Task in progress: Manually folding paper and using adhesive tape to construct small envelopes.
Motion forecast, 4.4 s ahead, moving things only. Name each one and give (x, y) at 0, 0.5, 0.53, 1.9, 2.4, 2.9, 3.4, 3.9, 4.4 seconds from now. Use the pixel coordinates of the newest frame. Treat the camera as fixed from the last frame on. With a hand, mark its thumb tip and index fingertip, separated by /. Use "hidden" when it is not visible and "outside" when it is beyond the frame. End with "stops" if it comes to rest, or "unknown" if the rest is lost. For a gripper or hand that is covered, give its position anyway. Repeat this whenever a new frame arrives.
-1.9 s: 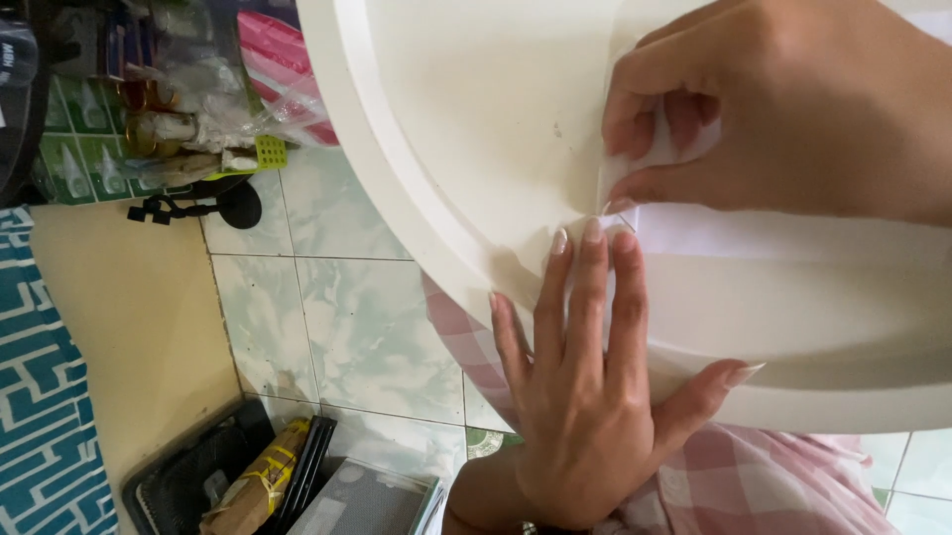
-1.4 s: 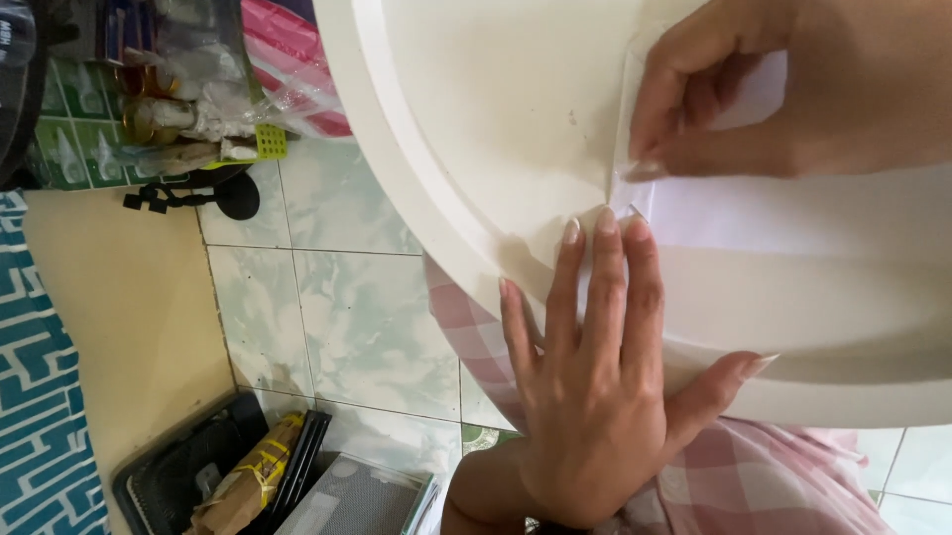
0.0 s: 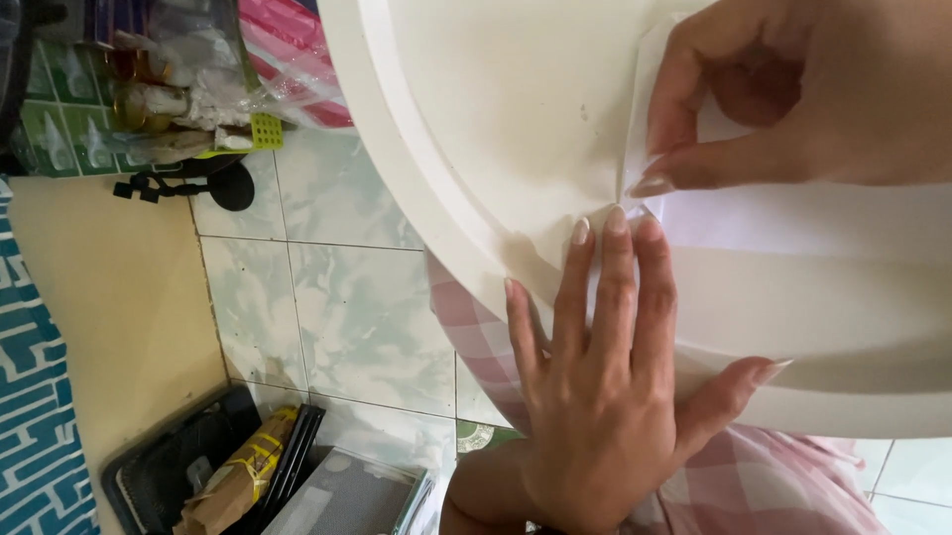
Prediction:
left hand: (775, 364)/(653, 227) (778, 370)/(658, 227) (777, 369)/(659, 227) (777, 367)/(654, 227) (778, 364)/(654, 225) (781, 369)/(659, 222) (775, 358)/(654, 223) (769, 360)/(658, 224) (750, 369)/(641, 238)
right hand: (668, 187)/(683, 166) (680, 177)/(687, 156) (678, 176)/(686, 156) (660, 176)/(670, 157) (661, 190)/(674, 159) (672, 195)/(676, 114) (661, 188)/(676, 108) (627, 156)/(704, 43) (655, 199)/(597, 17)

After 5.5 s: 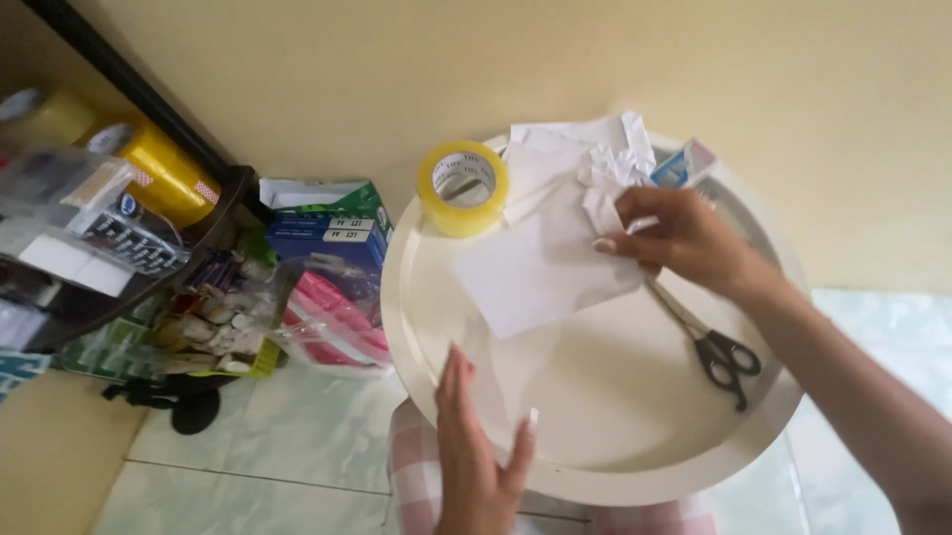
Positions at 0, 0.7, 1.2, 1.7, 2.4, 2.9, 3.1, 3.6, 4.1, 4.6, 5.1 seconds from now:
small white paper envelope: (543, 270) (520, 279) (525, 278) (517, 282) (516, 281) (520, 287) (516, 288) (518, 281) (498, 220) (479, 265) (507, 307)
small white paper envelope: hidden (564, 216) (564, 216) (564, 216) (564, 216) (564, 216) (564, 216) (564, 216) (564, 216) (564, 216) (581, 201)
left hand: (530, 423)/(462, 357) (475, 301)/(471, 286) (513, 349)/(510, 346) (509, 349)/(509, 364) (523, 384)/(520, 344) (547, 386)/(518, 340) (555, 391)/(519, 340) (556, 399)/(526, 344) (517, 312)/(503, 309) (478, 325)/(446, 286) (497, 333)/(472, 287)
right hand: (608, 248)/(611, 236) (551, 347)/(535, 323) (552, 346)/(546, 335) (551, 345)/(542, 342) (550, 344)/(530, 341) (622, 365)/(576, 320) (602, 341)/(569, 322) (568, 305)/(558, 302) (566, 263)/(564, 250) (625, 230)/(651, 175) (633, 191)/(635, 158)

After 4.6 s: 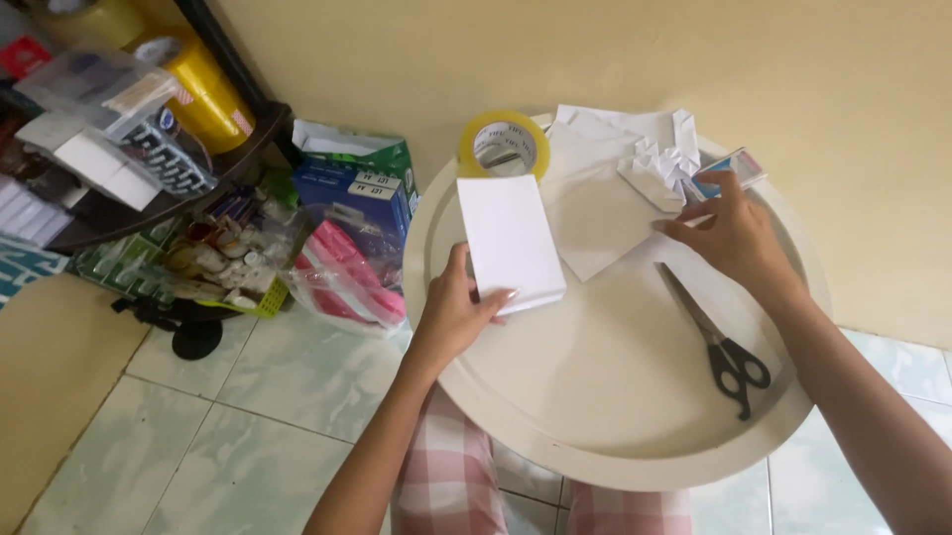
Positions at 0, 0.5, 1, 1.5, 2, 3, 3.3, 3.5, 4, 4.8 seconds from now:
small white paper envelope: (510, 244) (538, 285) (565, 275) stops
small white paper envelope: (610, 220) (630, 194) (608, 196) (621, 191) (633, 207) (639, 199) (635, 224) (631, 231) (612, 192) (530, 275)
small white paper envelope: hidden hidden hidden hidden hidden hidden hidden hidden (623, 233) (613, 206)
left hand: (506, 298)/(480, 256) (529, 307)/(512, 257) (614, 139)/(622, 102) (624, 148)/(626, 124) (621, 147)/(627, 134) (636, 152)/(631, 169) (646, 157)/(636, 176) (637, 163)/(636, 170) (617, 159)/(632, 150) (550, 365)/(556, 319)
right hand: (665, 231)/(700, 181) (681, 193)/(690, 161) (668, 154)/(664, 107) (658, 153)/(651, 128) (655, 150)/(655, 145) (650, 160)/(652, 167) (646, 172)/(649, 194) (650, 166)/(654, 178) (666, 192)/(675, 180) (656, 178)/(659, 160)

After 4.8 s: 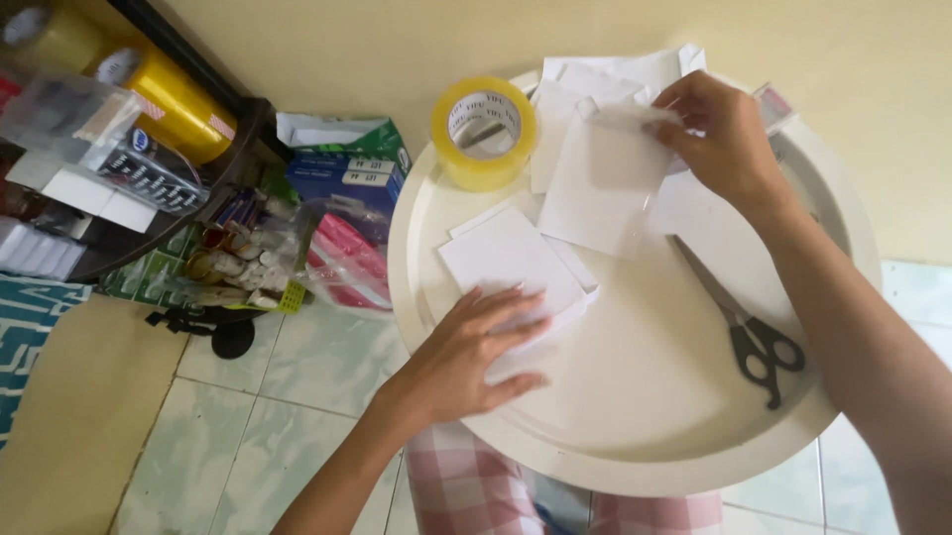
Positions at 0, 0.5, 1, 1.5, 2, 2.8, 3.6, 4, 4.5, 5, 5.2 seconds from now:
small white paper envelope: (510, 279) (505, 303) (505, 303) (505, 303) (505, 303) (505, 303) hidden hidden hidden hidden hidden
small white paper envelope: (607, 181) (612, 205) (620, 224) (611, 210) (584, 218) (595, 209) (488, 275) (504, 303) stops
small white paper envelope: hidden hidden hidden hidden hidden hidden (596, 139) (640, 148) (622, 193) (630, 196) (629, 198)
left hand: (542, 379)/(547, 324) (615, 152)/(625, 81) (599, 155)/(609, 129) (590, 146)/(583, 115) (593, 144)/(595, 133) (578, 134)/(583, 138) (512, 349)/(520, 326) (608, 153)/(605, 47) (605, 132)/(615, 105) (611, 137)/(621, 100) (608, 120)/(616, 111)
right hand: (662, 134)/(664, 111) (653, 131)/(648, 103) (631, 143)/(634, 125) (640, 126)/(657, 120) (614, 154)/(623, 142) (646, 150)/(653, 143) (642, 146)/(669, 113) (690, 105)/(705, 59) (671, 129)/(679, 98) (661, 122)/(667, 105) (652, 115)/(662, 104)

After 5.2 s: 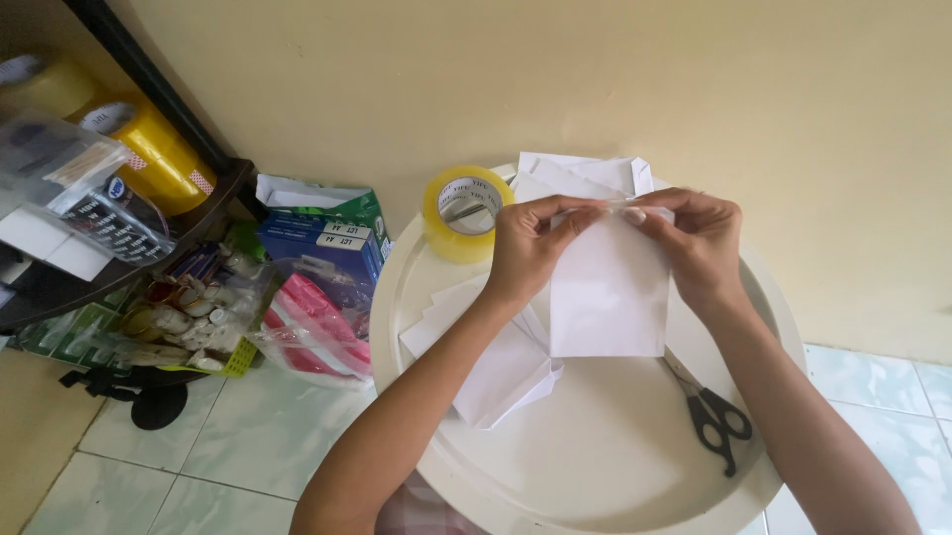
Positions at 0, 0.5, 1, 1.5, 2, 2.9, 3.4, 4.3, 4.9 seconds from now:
small white paper envelope: (608, 281) (594, 283) (577, 257) (482, 348) (507, 366) stops
small white paper envelope: hidden hidden hidden (578, 232) (578, 232) (587, 229) (672, 148) (632, 284) (617, 286)
left hand: (597, 216)/(603, 210) (615, 221)/(613, 208) (562, 192)/(579, 170) (556, 428)/(560, 369) (611, 362)/(617, 332) (547, 247)/(549, 207) (617, 201)/(607, 130) (631, 227)/(638, 210) (616, 212)/(614, 212)
right hand: (628, 215)/(635, 208) (627, 202)/(629, 237) (668, 192)/(663, 221) (602, 251)/(643, 257) (606, 255)/(630, 253) (624, 257)/(648, 225) (734, 190)/(710, 170) (668, 233)/(664, 188) (644, 215)/(653, 216)

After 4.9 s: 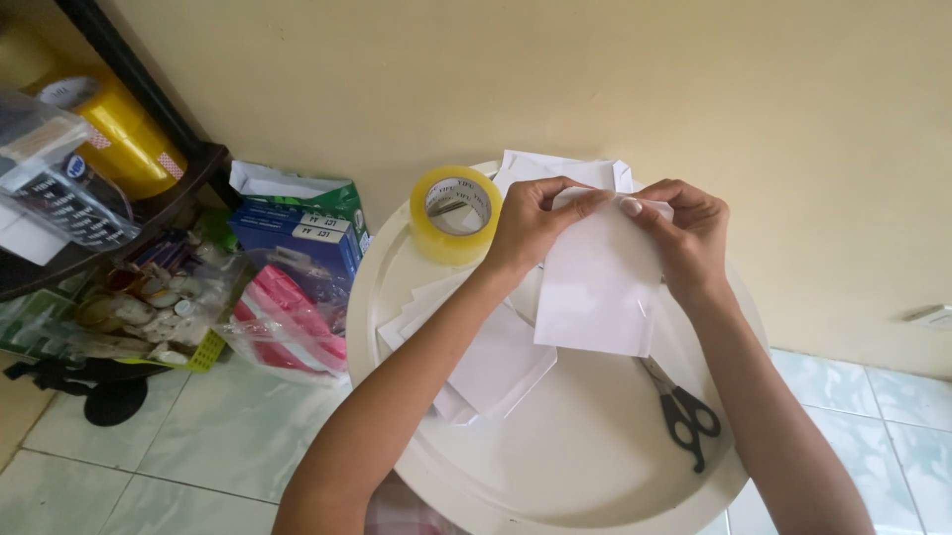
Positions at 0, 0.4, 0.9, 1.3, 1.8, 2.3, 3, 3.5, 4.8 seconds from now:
small white paper envelope: (599, 273) (582, 290) (567, 278) (525, 253) (520, 221) (472, 342) (474, 357) stops
small white paper envelope: hidden hidden hidden hidden hidden (536, 229) (536, 217) (551, 218) (590, 214)
left hand: (602, 199)/(599, 200) (607, 209)/(592, 223) (584, 194)/(571, 220) (514, 186)/(524, 197) (512, 223)/(528, 190) (408, 404)/(450, 355) (550, 290)/(565, 272) (569, 260)/(553, 237) (590, 234)/(589, 182)
right hand: (628, 204)/(636, 206) (624, 205)/(621, 229) (639, 208)/(639, 231) (637, 194)/(633, 212) (591, 247)/(590, 225) (584, 252)/(551, 228) (590, 276)/(565, 248) (588, 259)/(580, 253) (626, 228)/(629, 216)

